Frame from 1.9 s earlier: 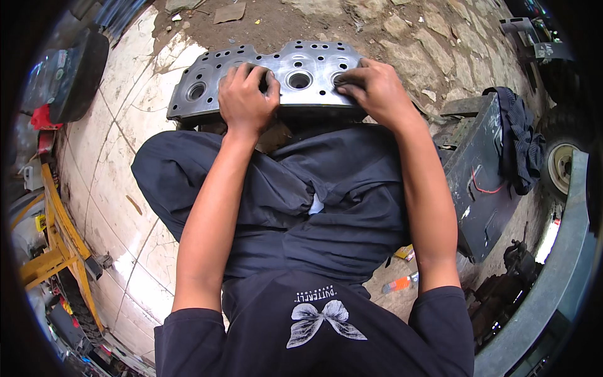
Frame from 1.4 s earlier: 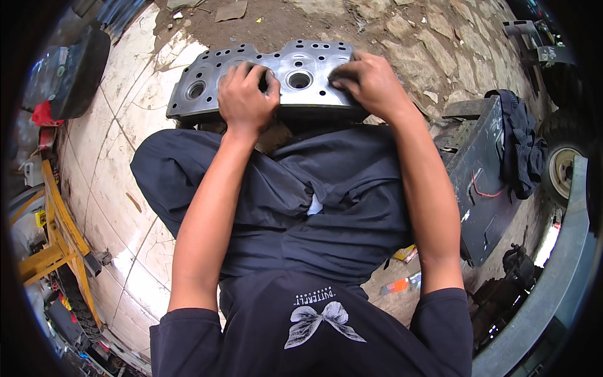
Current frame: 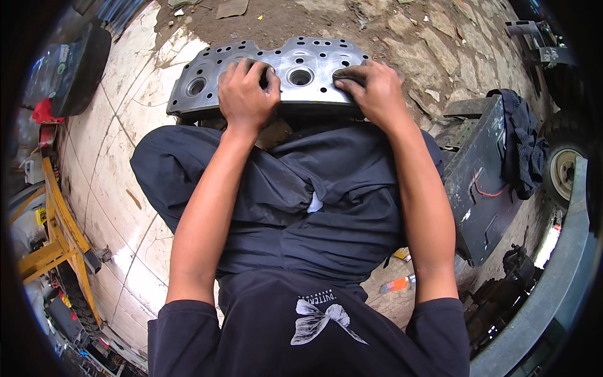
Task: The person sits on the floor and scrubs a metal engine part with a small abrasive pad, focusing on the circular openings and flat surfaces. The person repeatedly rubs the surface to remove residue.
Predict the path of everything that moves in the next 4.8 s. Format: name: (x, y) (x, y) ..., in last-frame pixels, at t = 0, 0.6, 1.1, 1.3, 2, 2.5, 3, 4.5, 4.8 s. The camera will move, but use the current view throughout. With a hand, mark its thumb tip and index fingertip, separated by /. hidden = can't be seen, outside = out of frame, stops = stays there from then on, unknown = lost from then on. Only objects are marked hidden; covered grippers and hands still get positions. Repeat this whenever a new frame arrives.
folded brown sandpaper: (349, 78) (347, 77) (346, 67) (337, 73) (353, 69) (349, 73) (353, 69) (394, 39) (391, 36)
left hand: (272, 71)/(266, 69) (272, 71)/(266, 70) (273, 71)/(267, 69) (273, 72)/(268, 70) (272, 72)/(265, 70) (273, 71)/(267, 70) (274, 71)/(267, 69) (355, 110)/(332, 70) (352, 102)/(348, 76)
right hand: (339, 82)/(340, 74) (338, 80)/(343, 72) (334, 70)/(341, 63) (329, 75)/(334, 68) (344, 70)/(351, 63) (342, 71)/(347, 65) (341, 70)/(347, 63) (378, 29)/(383, 27) (374, 28)/(380, 25)

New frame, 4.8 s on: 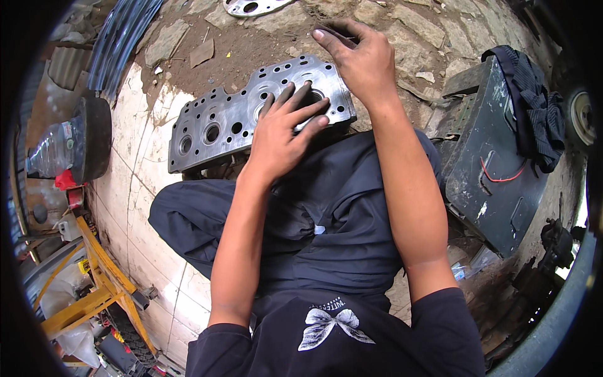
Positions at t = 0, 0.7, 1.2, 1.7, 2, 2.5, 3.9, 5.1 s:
folded brown sandpaper: (339, 37) (329, 74) (324, 91) (320, 86) (321, 86) (325, 86) (312, 94) (321, 96)
left hand: (324, 121)/(316, 93) (292, 109)/(291, 100) (267, 100)/(264, 96) (270, 97)/(268, 96) (271, 97)/(268, 96) (271, 99)/(266, 98) stops
right hand: (316, 37)/(325, 28) (320, 80)/(324, 69) (321, 93)/(322, 81) (316, 89)/(316, 80) (318, 90)/(318, 78) (318, 89)/(321, 77) (306, 97)/(306, 87) (308, 104)/(308, 94)

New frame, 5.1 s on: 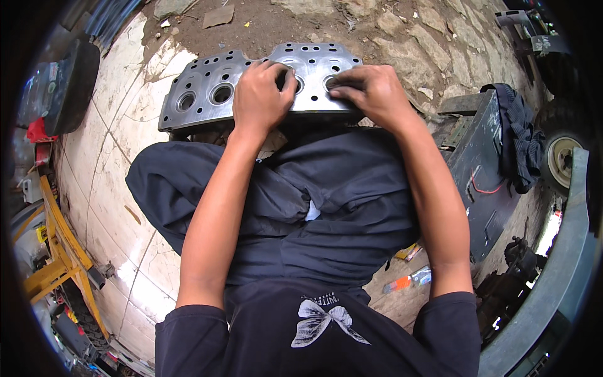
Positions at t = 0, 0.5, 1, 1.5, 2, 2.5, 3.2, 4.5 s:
folded brown sandpaper: (347, 85) (351, 79) (350, 85) (341, 80) (345, 86) (340, 82) (343, 82) (336, 72)
left hand: (295, 73)/(286, 71) (295, 72)/(288, 70) (295, 73)/(288, 71) (297, 74)/(289, 71) (296, 72)/(287, 71) (293, 72)/(284, 72) (293, 72)/(284, 72) (318, 75)/(314, 61)
right hand: (333, 89)/(334, 79) (341, 85)/(340, 75) (341, 91)/(337, 81) (336, 84)/(335, 74) (333, 89)/(333, 79) (330, 86)/(332, 77) (331, 87)/(332, 75) (342, 56)/(328, 55)

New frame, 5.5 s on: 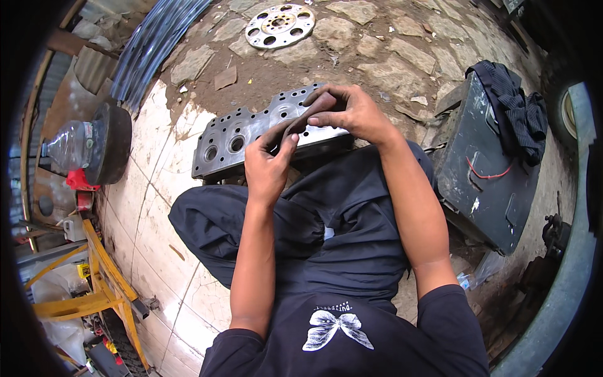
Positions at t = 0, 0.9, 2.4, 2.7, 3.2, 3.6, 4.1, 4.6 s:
folded brown sandpaper: (311, 112) (302, 121) (287, 160) (286, 163) (298, 100) (316, 105) (370, 87) (334, 111)
left hand: (300, 135)/(295, 123) (301, 131)/(298, 137) (281, 136)/(289, 147) (283, 141)/(288, 149) (282, 129)/(290, 125) (292, 124)/(294, 124) (284, 109)/(283, 107) (286, 122)/(280, 122)
right hand: (311, 124)/(307, 109) (305, 123)/(298, 117) (302, 163)/(286, 131) (297, 159)/(286, 132) (292, 122)/(293, 117) (299, 126)/(297, 117) (347, 98)/(348, 94) (336, 110)/(332, 103)

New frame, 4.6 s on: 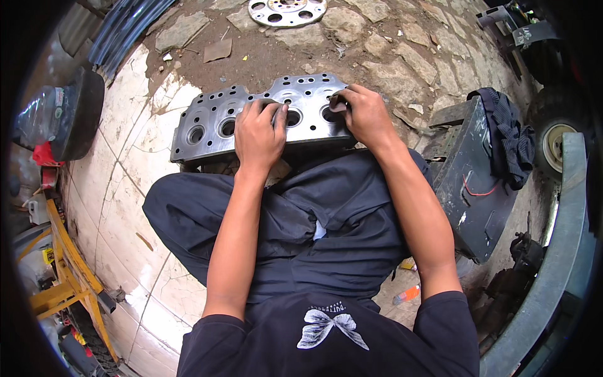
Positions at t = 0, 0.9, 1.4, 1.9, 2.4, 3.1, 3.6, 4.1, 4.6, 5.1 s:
folded brown sandpaper: (338, 106) (339, 116) (344, 98) (325, 110) (328, 108) (332, 109) (331, 108) (330, 107) (330, 107) (377, 77)
right hand: (341, 105)/(338, 97) (338, 109)/(332, 99) (337, 102)/(341, 98) (334, 105)/(326, 96) (331, 109)/(325, 98) (329, 107)/(322, 97) (333, 109)/(324, 100) (331, 107)/(322, 97) (331, 107)/(322, 99) (353, 80)/(356, 75)

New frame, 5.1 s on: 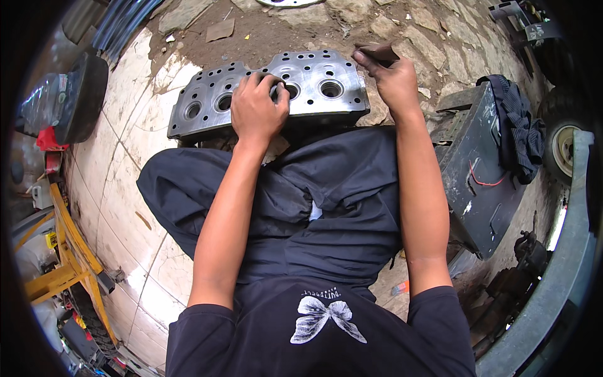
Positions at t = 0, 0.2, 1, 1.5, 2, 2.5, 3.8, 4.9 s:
folded brown sandpaper: (379, 54) (369, 59) (319, 79) (418, 52) (442, 47) (415, 44) (324, 82) (324, 96)
left hand: (280, 87)/(276, 83) (280, 87)/(275, 83) (281, 86)/(276, 83) (281, 89)/(279, 84) (343, 131)/(327, 87) (337, 126)/(339, 109) (315, 90)/(319, 74) (319, 97)/(326, 89)
right hand: (353, 56)/(356, 52) (349, 64)/(352, 60) (328, 81)/(321, 73) (393, 41)/(393, 41) (424, 33)/(415, 32) (385, 39)/(388, 38) (331, 86)/(336, 62) (358, 57)/(359, 47)

